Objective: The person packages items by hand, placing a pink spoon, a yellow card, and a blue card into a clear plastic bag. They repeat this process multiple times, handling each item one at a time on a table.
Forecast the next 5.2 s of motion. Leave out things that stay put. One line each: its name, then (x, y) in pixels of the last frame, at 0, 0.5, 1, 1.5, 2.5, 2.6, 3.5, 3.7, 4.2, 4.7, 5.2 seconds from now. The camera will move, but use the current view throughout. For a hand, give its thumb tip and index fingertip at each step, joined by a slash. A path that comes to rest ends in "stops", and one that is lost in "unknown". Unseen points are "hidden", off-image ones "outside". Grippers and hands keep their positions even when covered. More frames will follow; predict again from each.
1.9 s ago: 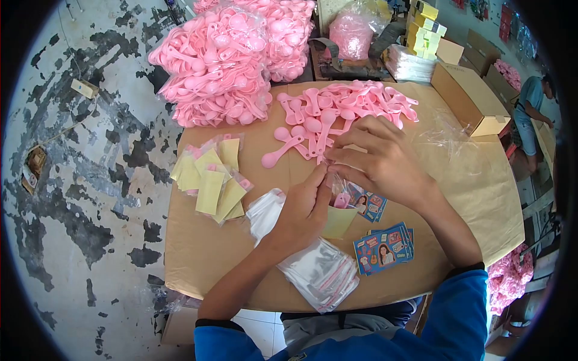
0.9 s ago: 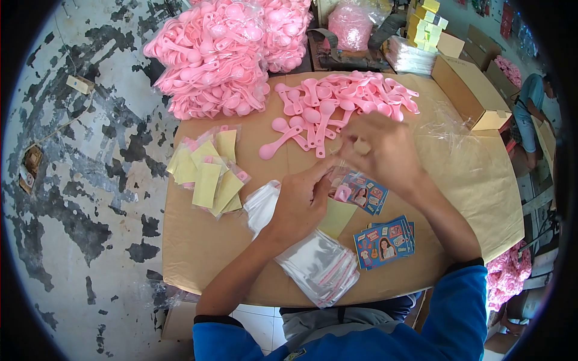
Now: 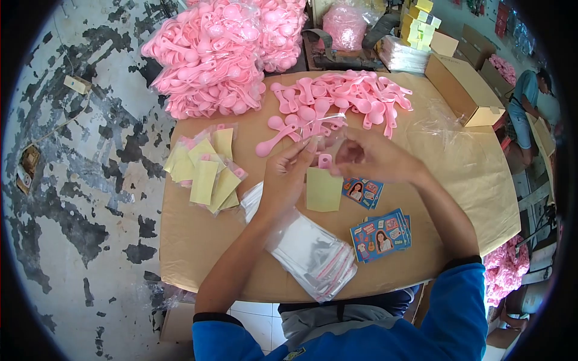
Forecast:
clear bag packed with a yellow-backed card and pink spoon: (324, 177) (320, 184) (326, 179) (324, 180) (225, 205) stops
clear plastic bag: hidden hidden hidden hidden (300, 246) (303, 246) (311, 163) (300, 158) (288, 155) (281, 150) (314, 166)
blue picture card with yellow back: (362, 190) (362, 190) (362, 190) (362, 190) (362, 190) (362, 190) (359, 188) (359, 183) (347, 170) (346, 186) (329, 175)
left hand: (314, 142)/(324, 134) (315, 148)/(324, 140) (312, 158)/(324, 150) (317, 174)/(306, 167) (295, 275)/(308, 258) (302, 273)/(311, 258) (327, 166)/(328, 161) (319, 159)/(319, 155) (316, 160)/(314, 144) (325, 164)/(323, 148) (347, 180)/(347, 161)
right hand: (338, 168)/(331, 154) (334, 161)/(324, 151) (348, 156)/(336, 155) (352, 151)/(345, 147) (319, 225)/(321, 221) (322, 223)/(322, 220) (369, 194)/(370, 178) (370, 181)/(370, 175) (359, 176)/(356, 176) (356, 190)/(354, 189) (346, 193)/(341, 193)

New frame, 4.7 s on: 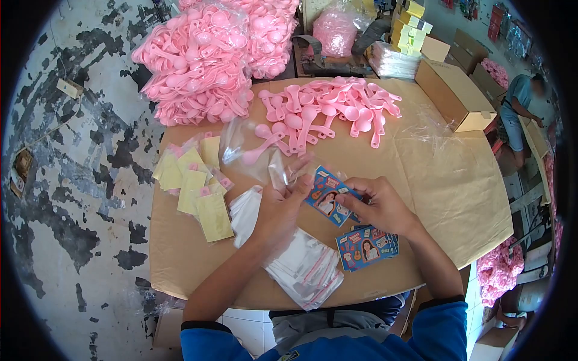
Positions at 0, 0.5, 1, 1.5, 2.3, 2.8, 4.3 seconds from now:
clear plastic bag: (266, 161) (298, 176) (324, 200) (243, 162) (209, 160) (202, 156) (256, 163)
blue picture card with yellow back: (331, 196) (313, 185) (307, 196) (213, 164) (181, 162) (175, 160) (236, 164)
pile of loose pink spoons: (325, 106) (325, 106) (325, 106) (328, 108) (320, 135) (313, 142) (292, 134)
left hand: (309, 175)/(308, 158) (330, 190)/(331, 171) (334, 206)/(334, 166) (243, 162)/(234, 134) (199, 154)/(201, 128) (190, 148)/(191, 129) (269, 162)/(262, 137)
right hand: (341, 199)/(339, 199) (331, 203)/(325, 203) (333, 205)/(333, 213) (382, 77)/(382, 77) (336, 108)/(330, 104) (274, 108)/(270, 101) (337, 119)/(338, 117)

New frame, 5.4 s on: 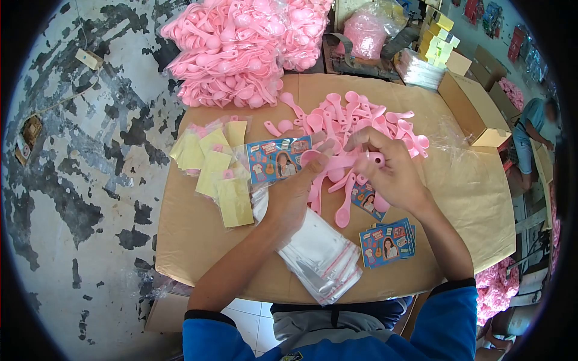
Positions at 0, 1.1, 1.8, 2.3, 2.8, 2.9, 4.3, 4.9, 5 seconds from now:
clear plastic bag: (305, 159) (354, 198) (334, 210) (341, 211) (332, 193) (334, 192) (347, 188) (337, 198) (339, 196)
blue picture card with yellow back: (279, 160) (354, 214) (331, 227) (337, 230) (329, 212) (331, 209) (348, 198) (337, 205) (337, 204)
pink plastic spoon: (341, 161) (344, 183) (335, 198) (338, 199) (328, 183) (331, 180) (330, 164) hidden hidden
left hand: (323, 154)/(319, 135) (358, 192)/(365, 168) (328, 175)/(334, 154) (334, 183)/(342, 158) (318, 157)/(323, 142) (324, 155)/(332, 137) (325, 156)/(333, 149) (319, 177)/(328, 172) (328, 182)/(326, 172)
right hand: (351, 150)/(351, 152) (364, 143)/(360, 129) (350, 160)/(348, 145) (371, 141)/(377, 133) (470, 99)/(463, 88) (432, 112)/(423, 94) (353, 153)/(342, 144) (368, 171)/(358, 176) (369, 164)/(361, 160)

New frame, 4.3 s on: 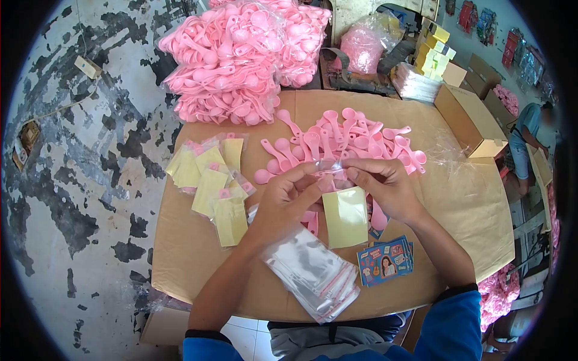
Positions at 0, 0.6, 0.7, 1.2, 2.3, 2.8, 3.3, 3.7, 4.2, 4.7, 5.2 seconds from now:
clear plastic bag: (344, 208) (334, 218) (336, 216) (220, 178) (210, 190) stops
blue picture card with yellow back: (346, 218) (334, 225) (335, 223) (219, 184) (209, 193) stops
clear plastic bag: hidden hidden hidden (301, 259) (307, 266) (331, 212) (299, 186) (298, 191) (328, 199) (348, 223) (296, 179)
blue picture card with yellow back: (384, 262) (384, 262) (384, 262) (384, 262) (384, 262) (384, 261) (390, 209) (358, 212) (344, 210) (329, 220) (274, 177)
left hand: (323, 178)/(331, 170) (317, 199)/(325, 194) (325, 204)/(323, 194) (211, 138)/(207, 127) (317, 293)/(323, 275) (341, 196)/(346, 187) (328, 192)/(329, 182) (330, 192)/(329, 179) (356, 214)/(355, 208) (365, 230)/(368, 200) (304, 178)/(297, 155)
right hand: (351, 174)/(340, 165) (366, 191)/(355, 197) (366, 184)/(358, 181) (325, 259)/(335, 242) (351, 208)/(346, 206) (399, 259)/(396, 242) (405, 207)/(403, 205) (376, 216)/(371, 211) (365, 226)/(357, 217) (358, 224)/(353, 224) (351, 217)/(340, 205)

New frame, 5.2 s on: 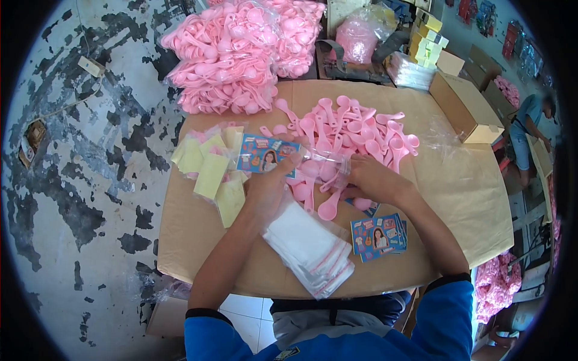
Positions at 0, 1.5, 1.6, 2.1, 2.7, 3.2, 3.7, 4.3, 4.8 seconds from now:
clear plastic bag: (291, 159) (341, 179) (338, 191) (331, 201) (322, 227) (323, 202) (323, 190) (322, 190) (333, 191)
blue picture card with yellow back: (269, 155) hidden (346, 200) (333, 223) (315, 244) (324, 220) (323, 206) (321, 200) (334, 198)
pink plastic spoon: (336, 181) (339, 174) (329, 182) (324, 204) (320, 218) (317, 189) (318, 183) (321, 175) (323, 172)
left hand: (297, 156)/(290, 136) (359, 204)/(352, 160) (350, 197)/(343, 173) (316, 170)/(328, 159) (323, 190)/(331, 178) (308, 159)/(319, 154) (301, 150)/(320, 146) (314, 160)/(324, 152) (307, 167)/(322, 157)
right hand: (345, 196)/(334, 185) (359, 149)/(355, 147) (354, 137)/(351, 128) (342, 162)/(340, 144) (342, 179)/(344, 167) (462, 109)/(455, 113) (354, 177)/(343, 166) (335, 174)/(328, 162) (351, 160)/(339, 154)

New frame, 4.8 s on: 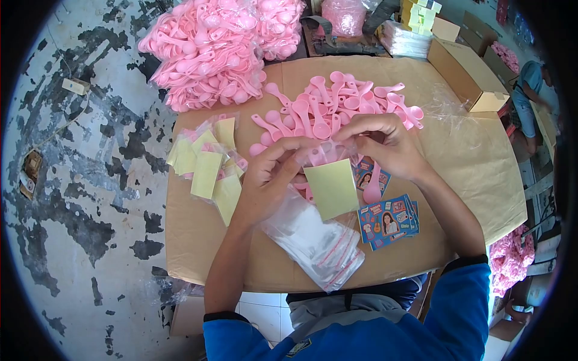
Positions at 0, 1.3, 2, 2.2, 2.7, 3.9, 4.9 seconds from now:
clear plastic bag: (331, 180) (181, 152) (189, 173) stops
blue picture card with yellow back: (332, 189) (185, 156) (189, 177) stops
clear plastic bag: hidden (248, 262) (311, 168) (294, 173) (272, 140) (274, 158) (266, 154)
blue picture card with yellow back: (386, 220) (386, 220) (386, 220) (386, 220) (383, 220) (388, 203) (342, 174)
left hand: (300, 156)/(315, 143) (162, 139)/(158, 138) (216, 168)/(246, 180) (266, 190)/(324, 185) (297, 146)/(306, 133) (302, 147)/(302, 144) (314, 153)/(319, 141)
right hand: (348, 142)/(333, 137) (294, 298)/(279, 289) (338, 162)/(328, 146) (338, 174)/(331, 163) (391, 220)/(387, 201) (393, 193)/(383, 186) (354, 171)/(347, 165)

